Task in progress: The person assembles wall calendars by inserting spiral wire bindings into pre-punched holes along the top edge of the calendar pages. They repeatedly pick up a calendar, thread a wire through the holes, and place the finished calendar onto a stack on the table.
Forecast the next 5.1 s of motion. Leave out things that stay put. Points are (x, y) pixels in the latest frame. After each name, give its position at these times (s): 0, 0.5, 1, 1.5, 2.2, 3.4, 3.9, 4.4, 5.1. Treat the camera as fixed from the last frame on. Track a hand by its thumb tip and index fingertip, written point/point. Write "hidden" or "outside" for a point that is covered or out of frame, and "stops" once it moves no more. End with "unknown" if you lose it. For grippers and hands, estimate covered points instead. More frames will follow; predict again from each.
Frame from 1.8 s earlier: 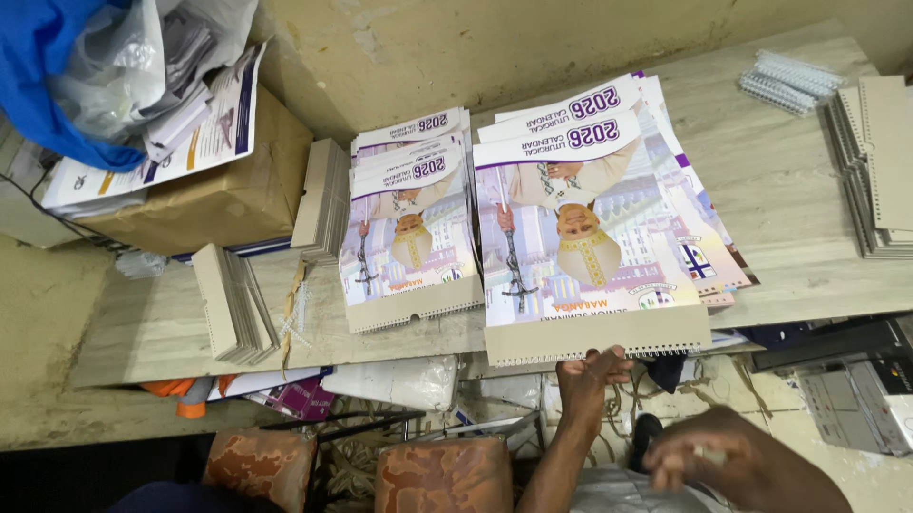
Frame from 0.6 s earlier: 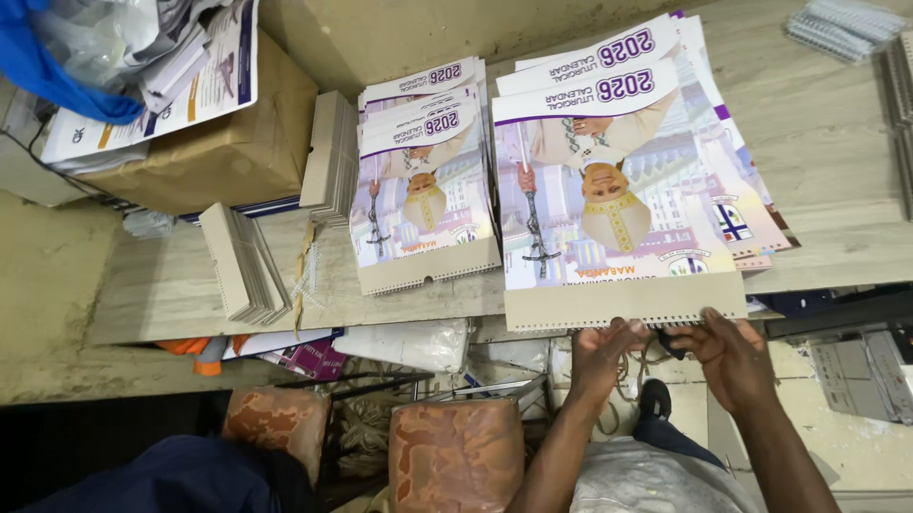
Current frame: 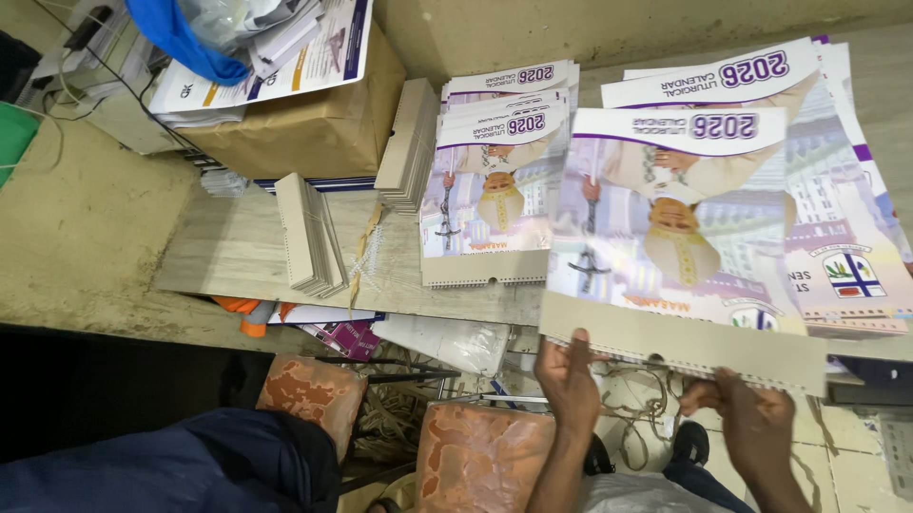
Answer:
2026 calendar with cardboard header: (673, 245) (498, 201) stops
2026 liturgical calendar pages: (770, 143) (770, 143) (738, 191) (732, 160) (780, 165) (790, 152) (788, 205) (760, 181) (731, 229)
left hand: (578, 340)/(575, 371) (445, 282)/(445, 288) (684, 342)/(683, 287) (645, 279)/(655, 272) (668, 171)/(664, 151) (679, 202)/(647, 194) (683, 229)/(644, 206) (665, 314)/(656, 329) (627, 350)/(626, 361)
right hand: (723, 376)/(693, 408) (523, 288)/(525, 298) (551, 367)/(559, 351) (783, 390)/(740, 382) outside (891, 225)/(876, 256) outside/(895, 226) (874, 256)/(849, 247) outside

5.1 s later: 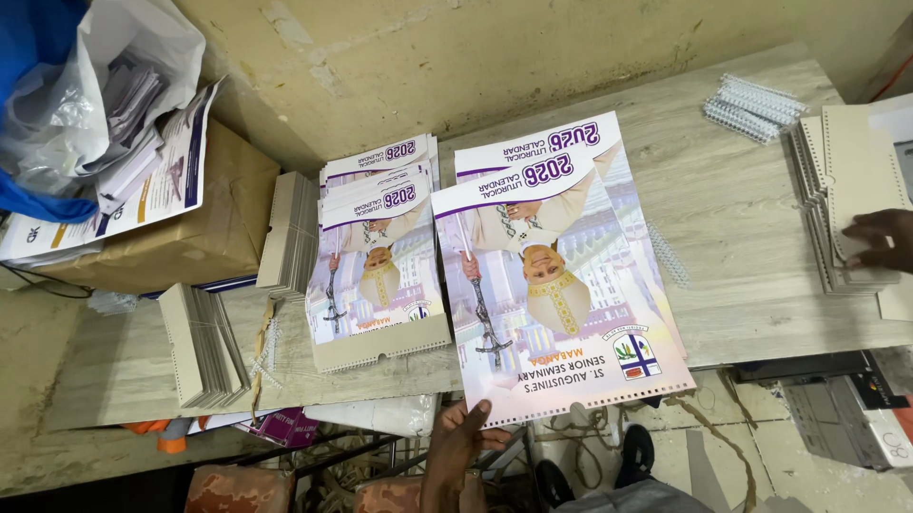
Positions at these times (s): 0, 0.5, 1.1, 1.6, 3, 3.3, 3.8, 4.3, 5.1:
2026 liturgical calendar pages: (556, 278) (555, 280) (538, 282) (538, 279) (551, 276) (554, 272) (551, 271) (551, 273) (541, 280)
punched cardboard strip: (860, 192) (739, 226) (663, 364) (590, 376) (582, 380) (584, 377) (586, 376) (596, 369) (587, 375)
white binding wire: hidden hidden hidden hidden (728, 182) (681, 231) (595, 323) (498, 427) (515, 420)
left hand: (490, 408)/(497, 416) (499, 405)/(494, 426) (473, 412)/(494, 414) (472, 417)/(489, 428) (476, 408)/(487, 409) (477, 407)/(486, 408) (480, 407)/(492, 406) (484, 409)/(496, 422) (503, 424)/(502, 410)
right hand: (837, 277)/(823, 230) (849, 282)/(831, 276) (771, 343)/(771, 331) (698, 363)/(700, 357) (717, 197)/(719, 192) (765, 211)/(759, 213) (678, 300)/(684, 295) (518, 429)/(505, 430) (509, 456)/(532, 463)

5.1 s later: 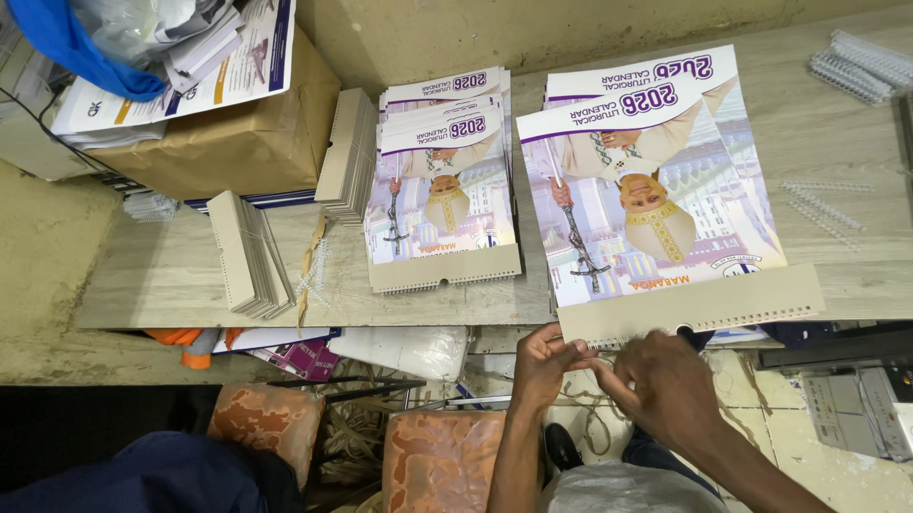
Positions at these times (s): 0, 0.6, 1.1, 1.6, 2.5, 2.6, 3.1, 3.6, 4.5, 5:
punched cardboard strip: (688, 306) (689, 309) (687, 309) (670, 314) (665, 317) (664, 315) (667, 311) (655, 310) (644, 310) (645, 314)
white binding wire: (606, 343) (622, 342) (624, 342) (614, 338) (603, 342) (602, 340) (607, 337) (595, 334) (586, 333) (588, 337)
white binding wire: hidden hidden hidden hidden (702, 342) (700, 340) (712, 333) (719, 325) (701, 327) (701, 330)
left hand: (587, 349)/(584, 337) (589, 351)/(583, 339) (578, 342)/(580, 343) (592, 344)/(601, 363) (662, 332)/(673, 352) (662, 331)/(671, 354) (682, 344)/(678, 356) (676, 337)/(673, 346) (669, 335)/(662, 354) (672, 337)/(672, 346)
right hand: (600, 377)/(621, 386) (635, 343)/(635, 360) (664, 323)/(671, 344) (823, 231)/(811, 240) (701, 357)/(695, 357) (700, 354)/(689, 349) (692, 354)/(714, 351) (726, 335)/(716, 342) (752, 325)/(737, 326) (729, 331)/(724, 345)

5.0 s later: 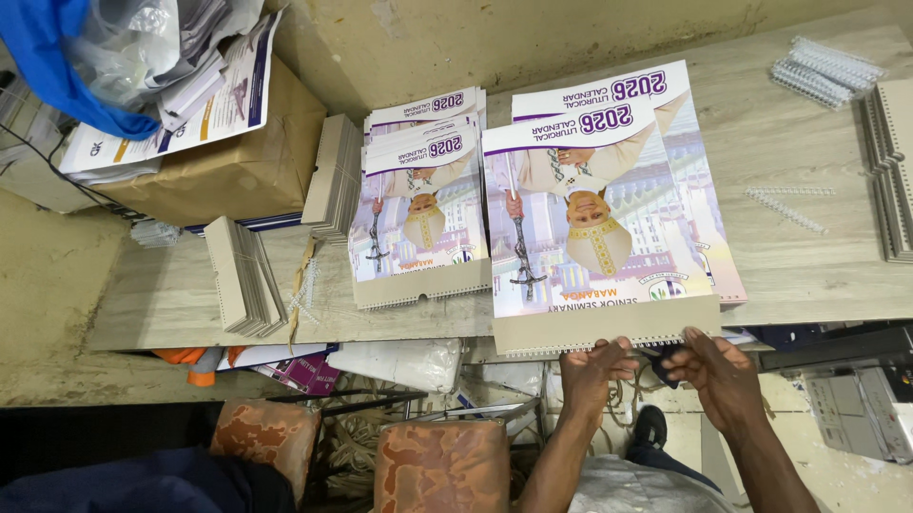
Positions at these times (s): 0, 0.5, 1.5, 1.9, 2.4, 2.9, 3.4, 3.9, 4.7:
2026 liturgical calendar pages: (592, 225) (491, 239) (413, 218) stops
punched cardboard strip: (606, 326) (496, 327) (417, 284) stops
2026 liturgical calendar pages: (611, 88) (611, 88) (620, 185) (614, 192) (608, 176) stops
white binding wire: (549, 351) (437, 347) (383, 305) stops
white binding wire: (662, 341) (548, 346) (452, 293) stops
left hand: (630, 349)/(633, 357) (432, 346)/(421, 344) (594, 307)/(593, 292) (582, 303)/(576, 310) (559, 278)/(555, 276) (558, 280)/(556, 278) (579, 313)/(573, 281) (556, 289)/(567, 286) (591, 306)/(575, 287)
right hand: (690, 341)/(687, 355) (555, 346)/(542, 382) (544, 404)/(535, 399) (586, 396)/(575, 392) (619, 326)/(615, 312) (608, 300)/(606, 302) (629, 298)/(612, 292) (678, 265)/(671, 279) (676, 266)/(662, 268)

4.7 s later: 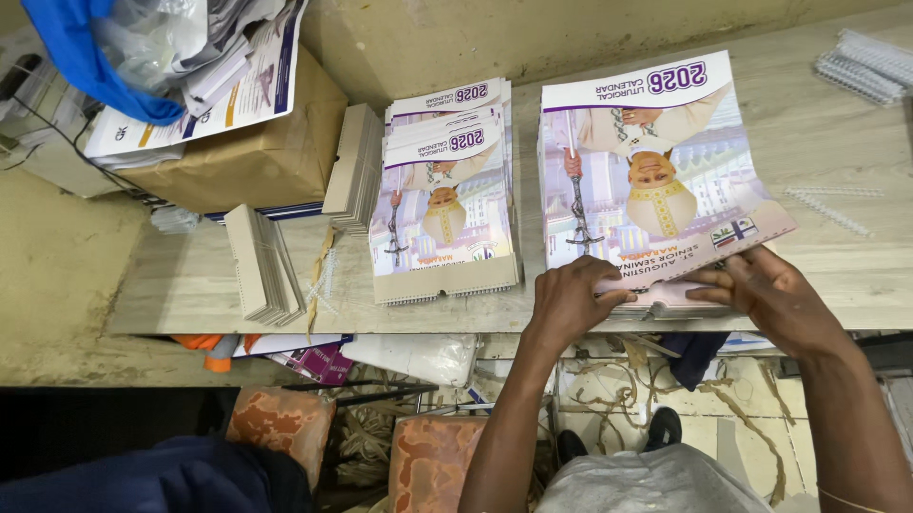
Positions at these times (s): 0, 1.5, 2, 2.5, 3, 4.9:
2026 liturgical calendar pages: (653, 174) (642, 170) (665, 190) (741, 40) (713, 90) (664, 215)
left hand: (637, 308)/(619, 287) (631, 295)/(620, 259) (653, 314)/(637, 283) (599, 124)/(604, 120) (597, 208)/(603, 214) (577, 351)/(579, 365)
right hand: (737, 268)/(718, 270) (732, 272)/(682, 248) (745, 161)/(738, 171) (883, 94)/(871, 85) (801, 196)/(789, 200) outside/(900, 277)

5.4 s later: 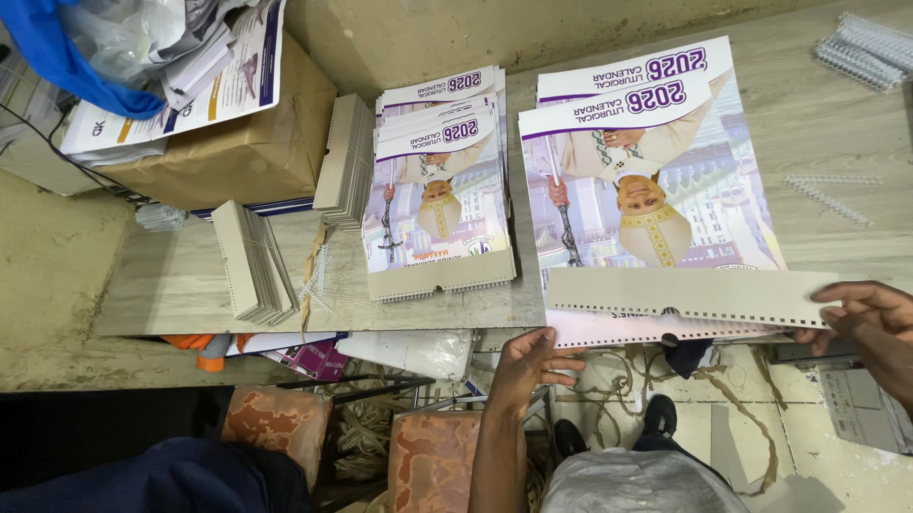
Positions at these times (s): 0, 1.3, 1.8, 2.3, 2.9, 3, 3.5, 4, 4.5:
punched cardboard strip: (692, 296) (685, 313) (672, 315) (668, 321) (665, 320) (666, 323) (689, 317) stops
white binding wire: hidden hidden hidden outside outside outside outside (610, 351) (613, 347)
left hand: (555, 339)/(561, 356) (554, 341)/(563, 335) (552, 339)/(562, 342) (549, 346)/(556, 347) (550, 349)/(547, 343) (548, 349)/(551, 348) (565, 341)/(570, 349) (567, 344)/(574, 347) (578, 358)/(578, 345)
right hand: (828, 321)/(813, 308) (824, 322)/(806, 315) (815, 175)/(824, 163) outside outside/(899, 137) (898, 132)/(885, 124) (908, 145)/(903, 121) (597, 364)/(594, 387) (589, 360)/(624, 381)

